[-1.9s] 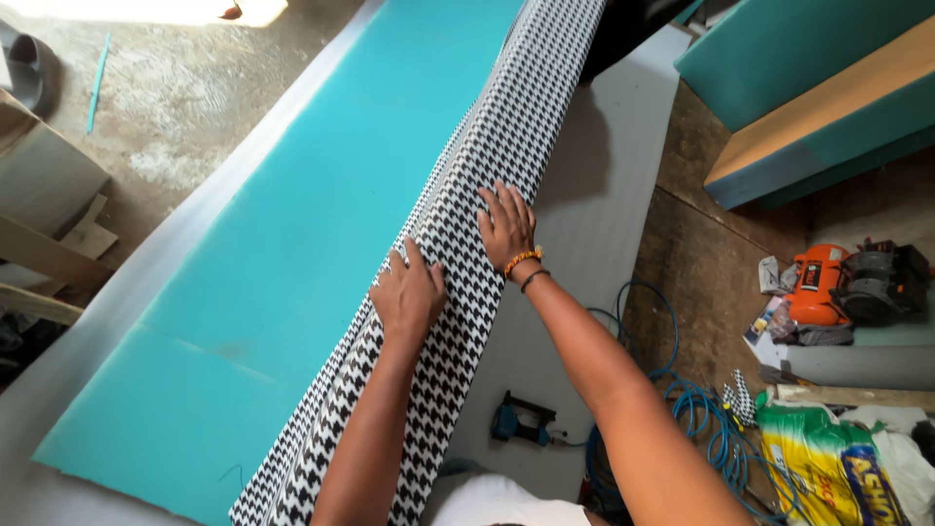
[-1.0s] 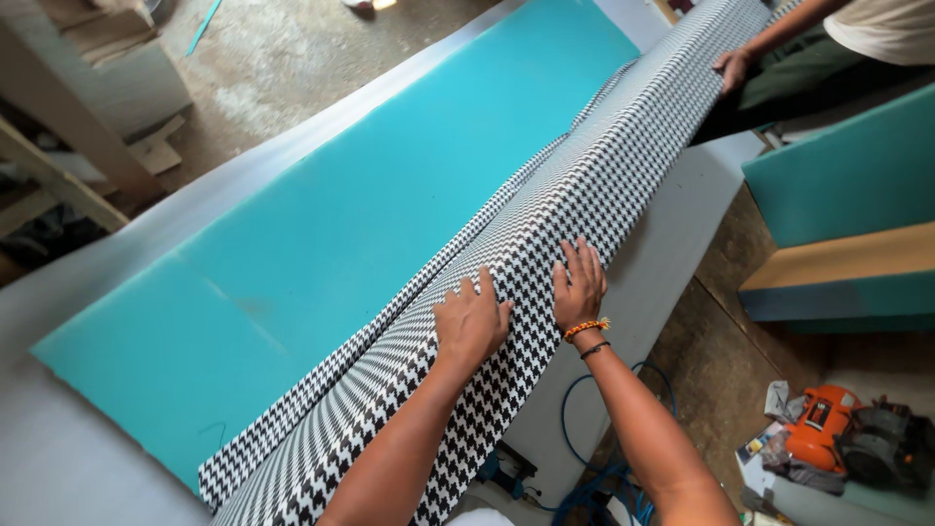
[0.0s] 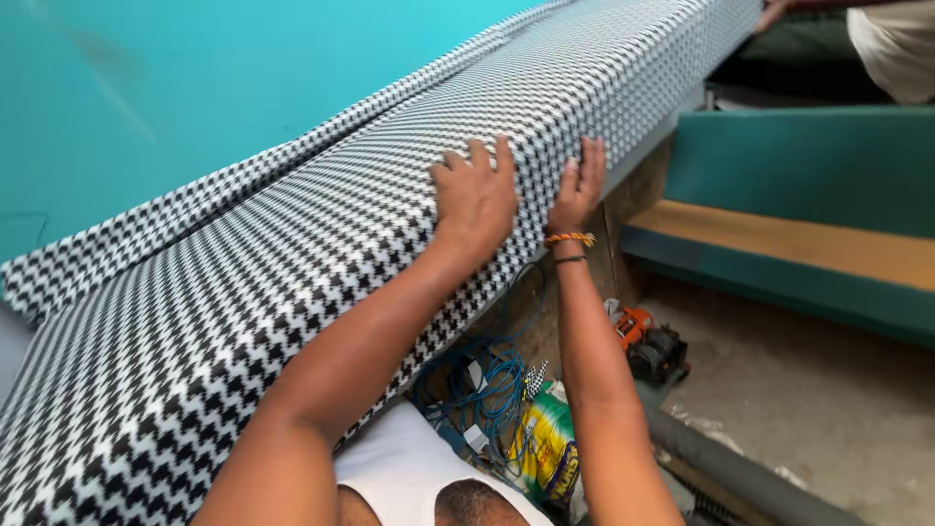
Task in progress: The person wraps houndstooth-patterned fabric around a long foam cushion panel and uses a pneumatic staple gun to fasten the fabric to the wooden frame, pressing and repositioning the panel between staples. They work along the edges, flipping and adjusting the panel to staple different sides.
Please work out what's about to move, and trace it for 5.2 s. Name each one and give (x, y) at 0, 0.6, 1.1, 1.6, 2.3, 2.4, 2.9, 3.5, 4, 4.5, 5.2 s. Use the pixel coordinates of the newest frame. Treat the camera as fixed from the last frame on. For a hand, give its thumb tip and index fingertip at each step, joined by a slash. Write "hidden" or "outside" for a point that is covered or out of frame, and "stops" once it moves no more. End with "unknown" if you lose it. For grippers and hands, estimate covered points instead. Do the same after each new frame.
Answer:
houndstooth fabric-covered cushion panel: (438, 190) (487, 188) (534, 153) (486, 208) (460, 220) (459, 216) (469, 210) (448, 184) (459, 189) (472, 194) (450, 197)
left hand: (501, 189)/(498, 133) (499, 182)/(461, 135) (469, 170)/(441, 111) (484, 171)/(458, 113) (502, 173)/(471, 113) (499, 172)/(470, 113) (505, 165)/(478, 106) (505, 119)/(471, 82) (560, 148)/(564, 84) (552, 152)/(538, 152) (519, 224)/(528, 206)
right hand: (573, 164)/(584, 140) (553, 155)/(569, 131) (548, 152)/(567, 132) (551, 213)/(548, 202) (523, 227)/(512, 225) (519, 224)/(509, 221) (528, 228)/(513, 220) (519, 217)/(493, 218) (494, 216)/(487, 209) (519, 213)/(488, 214) (493, 218)/(477, 206)

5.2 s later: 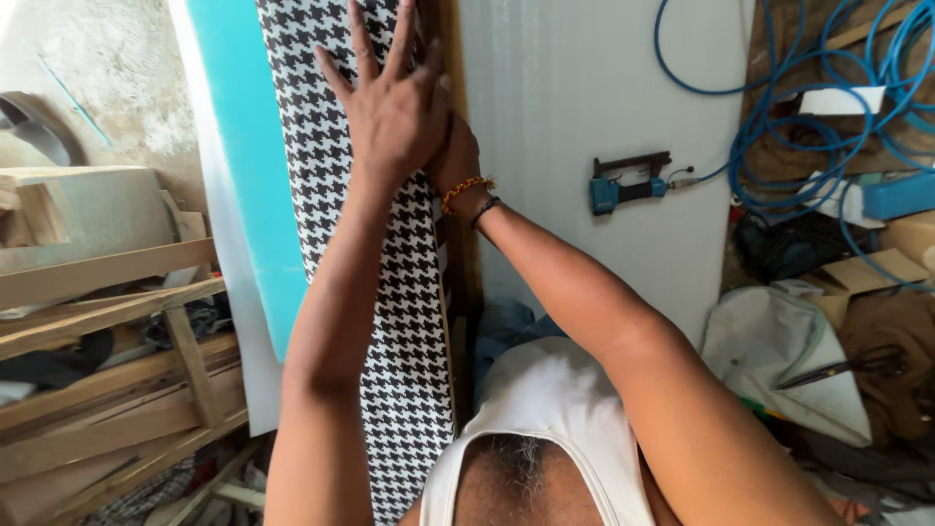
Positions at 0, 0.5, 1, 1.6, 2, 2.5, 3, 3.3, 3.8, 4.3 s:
houndstooth fabric-covered cushion panel: (373, 161) (372, 165) (377, 149) (395, 161) (395, 166) (395, 176) (390, 179) (388, 188) (386, 194) (386, 178)
blue pneumatic staple gun: (628, 184) (628, 184) (628, 184) (622, 190) (620, 192) (519, 135) (477, 126) (480, 148) (479, 161) (570, 169)
left hand: (434, 81)/(427, 49) (362, 76)/(330, 21) (398, 124)/(410, 68) (396, 139)/(369, 74) (403, 140)/(374, 73) (409, 139)/(386, 67) (411, 138)/(387, 66) (412, 148)/(383, 66) (398, 159)/(382, 64) (437, 136)/(398, 46)
right hand: (429, 103)/(429, 104) (409, 106)/(410, 132) (446, 147)/(443, 157) (634, 191)/(638, 184) (623, 198)/(621, 188) (523, 154)/(524, 145) (489, 147)/(480, 150) (492, 169)/(491, 170) (490, 184)/(485, 165) (594, 195)/(591, 160)

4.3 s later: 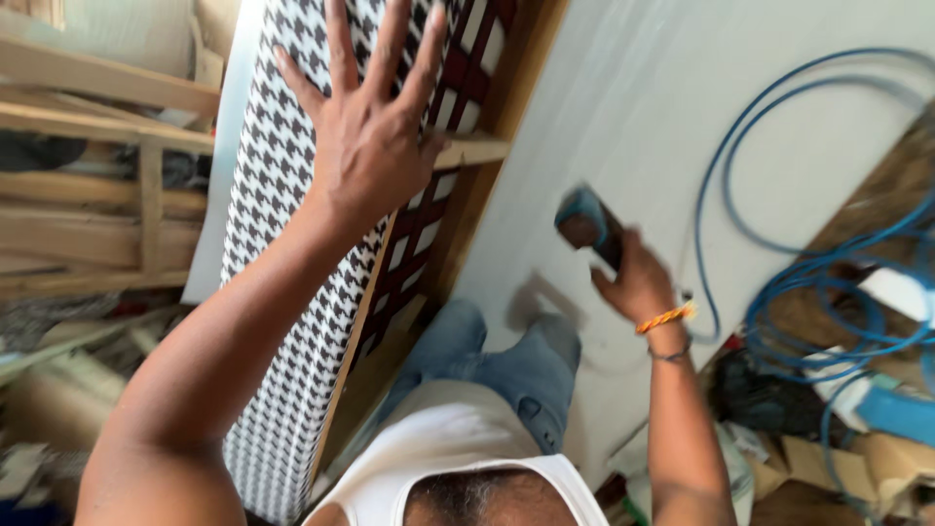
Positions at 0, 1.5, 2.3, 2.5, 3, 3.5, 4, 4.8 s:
houndstooth fabric-covered cushion panel: (365, 161) (201, 447) (274, 397) (278, 390) (285, 364) (284, 362) (287, 361) (297, 314)
blue pneumatic staple gun: (592, 226) (608, 301) stops
left hand: (447, 139)/(440, 18) (237, 513)/(205, 460) (282, 437)/(255, 391) (283, 432)/(254, 388) (282, 425)/(250, 382) (282, 428)/(249, 384) (288, 424)/(257, 378) (255, 400)/(235, 334)
right hand: (599, 268)/(615, 233) (525, 322)/(520, 315) (330, 313)/(311, 295) (323, 312)/(304, 294) (304, 314)/(287, 297) (303, 319)/(285, 304) (309, 313)/(290, 303) (316, 314)/(295, 305)

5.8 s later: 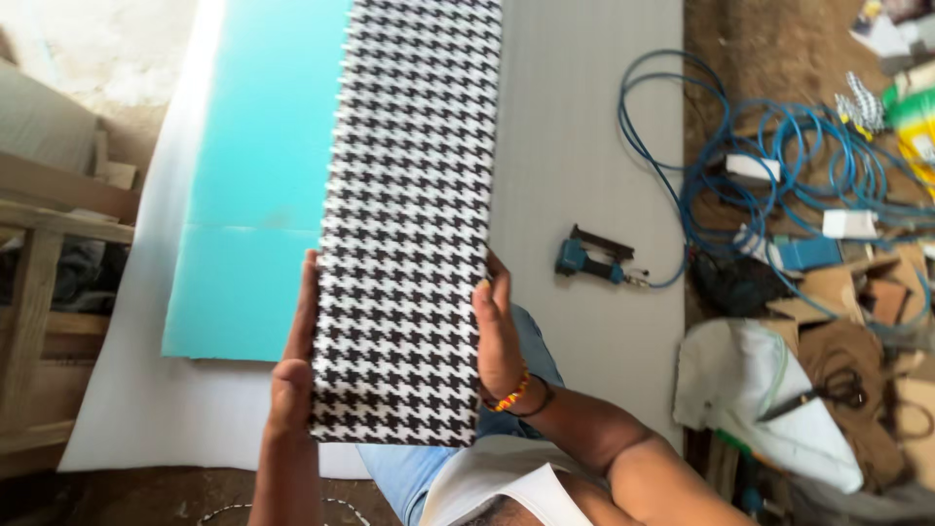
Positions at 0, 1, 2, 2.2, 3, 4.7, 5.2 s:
houndstooth fabric-covered cushion panel: (412, 197) (428, 144) (442, 128) (440, 134) (429, 116) (463, 174) (451, 163)
left hand: (285, 361)/(305, 261) (372, 346)/(355, 273) outside outside outside unknown
right hand: (485, 290)/(476, 251) (547, 34)/(543, 58) (539, 72)/(528, 86) (540, 44)/(522, 63) (496, 26)/(482, 31) (543, 10)/(526, 36) (542, 10)/(525, 24)

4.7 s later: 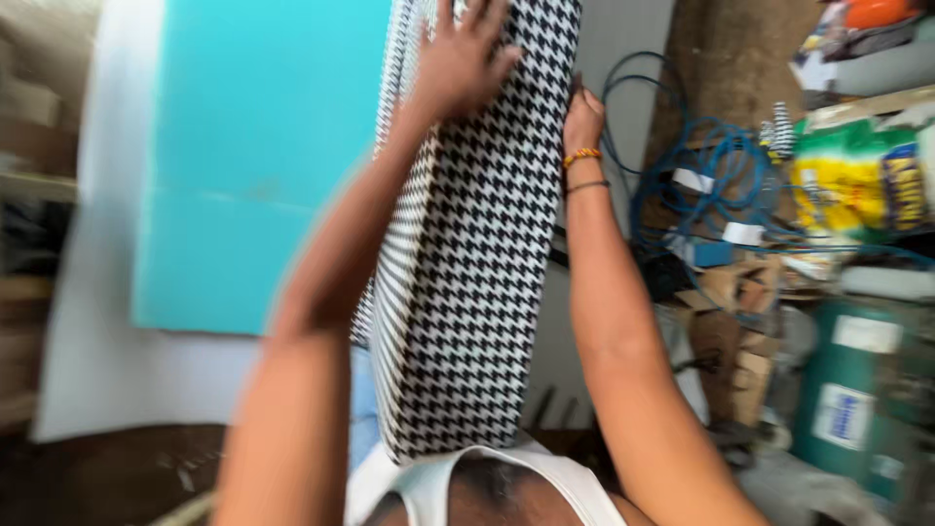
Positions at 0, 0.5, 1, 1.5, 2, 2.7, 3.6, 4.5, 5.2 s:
houndstooth fabric-covered cushion panel: (475, 190) (480, 199) (461, 171) (458, 163) (457, 156) (465, 161) (464, 165) (473, 167) (458, 135)
right hand: (578, 57)/(556, 73) (580, 63)/(559, 66) (562, 44)/(542, 83) (538, 56)/(515, 69) (536, 47)/(512, 72) outside/(521, 31) outside/(532, 23) outside/(528, 14) outside/(505, 19)

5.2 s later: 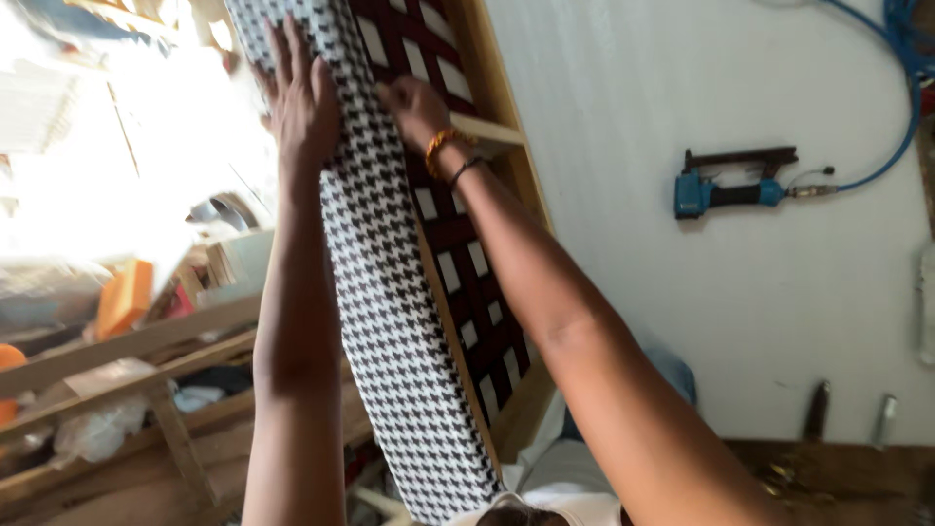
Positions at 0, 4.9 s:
blue pneumatic staple gun: (730, 184) (554, 77)
right hand: (359, 67)/(378, 90) (581, 109)/(533, 61)

